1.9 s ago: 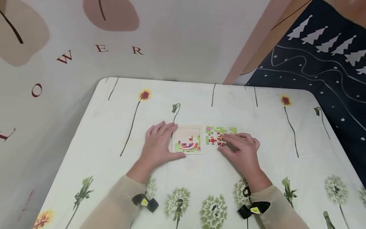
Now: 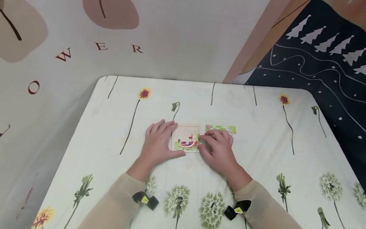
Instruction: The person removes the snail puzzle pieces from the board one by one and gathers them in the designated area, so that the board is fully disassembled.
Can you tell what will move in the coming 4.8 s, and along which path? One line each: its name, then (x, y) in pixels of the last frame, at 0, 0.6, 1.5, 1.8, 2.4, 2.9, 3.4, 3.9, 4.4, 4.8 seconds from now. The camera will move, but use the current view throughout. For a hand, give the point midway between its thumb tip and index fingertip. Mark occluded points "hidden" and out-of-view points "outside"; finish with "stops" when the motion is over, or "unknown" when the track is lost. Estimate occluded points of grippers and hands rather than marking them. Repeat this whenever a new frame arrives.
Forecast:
white and green edge puzzle piece: (195, 138) (193, 138) (195, 139) (194, 139) (195, 139) (206, 138) (223, 137) (230, 139) stops
right hand: (194, 142) (188, 138) (188, 139) (187, 138) (189, 140) (202, 140) (218, 138) (228, 141) stops

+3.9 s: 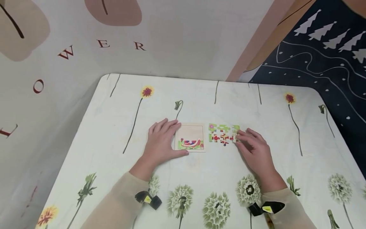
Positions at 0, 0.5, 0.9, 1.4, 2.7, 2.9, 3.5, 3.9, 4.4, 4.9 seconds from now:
right hand: (232, 141) (232, 142) (233, 141) (221, 142) (178, 143) (178, 142) (177, 144) (178, 144) (179, 147) (179, 149)

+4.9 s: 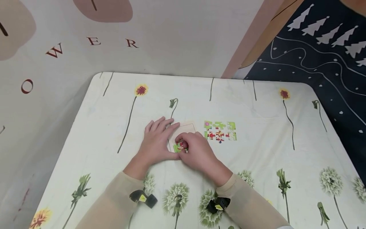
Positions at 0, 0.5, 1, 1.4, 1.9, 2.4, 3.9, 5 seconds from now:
green corner puzzle piece with snail tail: (178, 147) (177, 147) (178, 148) (178, 148) (177, 149) (179, 146) (205, 147) (209, 146)
right hand: (174, 148) (173, 148) (174, 147) (174, 148) (170, 151) (174, 147) (202, 146) (203, 145)

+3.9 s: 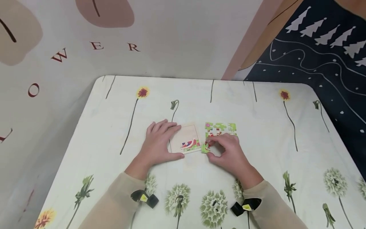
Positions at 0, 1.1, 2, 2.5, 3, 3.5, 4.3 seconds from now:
right hand: (202, 147) (204, 146) (181, 146) (181, 147) (181, 147) (179, 149) (177, 151)

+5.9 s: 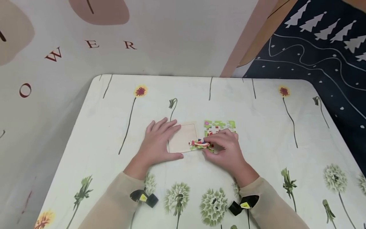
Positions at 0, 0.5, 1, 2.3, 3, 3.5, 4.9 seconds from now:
purple-striped snail body puzzle piece: (200, 144) (219, 146) stops
green and pink corner puzzle piece: (193, 146) (193, 146) (193, 146) (193, 146) (194, 146) (194, 145) (202, 145)
right hand: (199, 147) (216, 148) (219, 149) (198, 144) (187, 147) (189, 148) (197, 147)

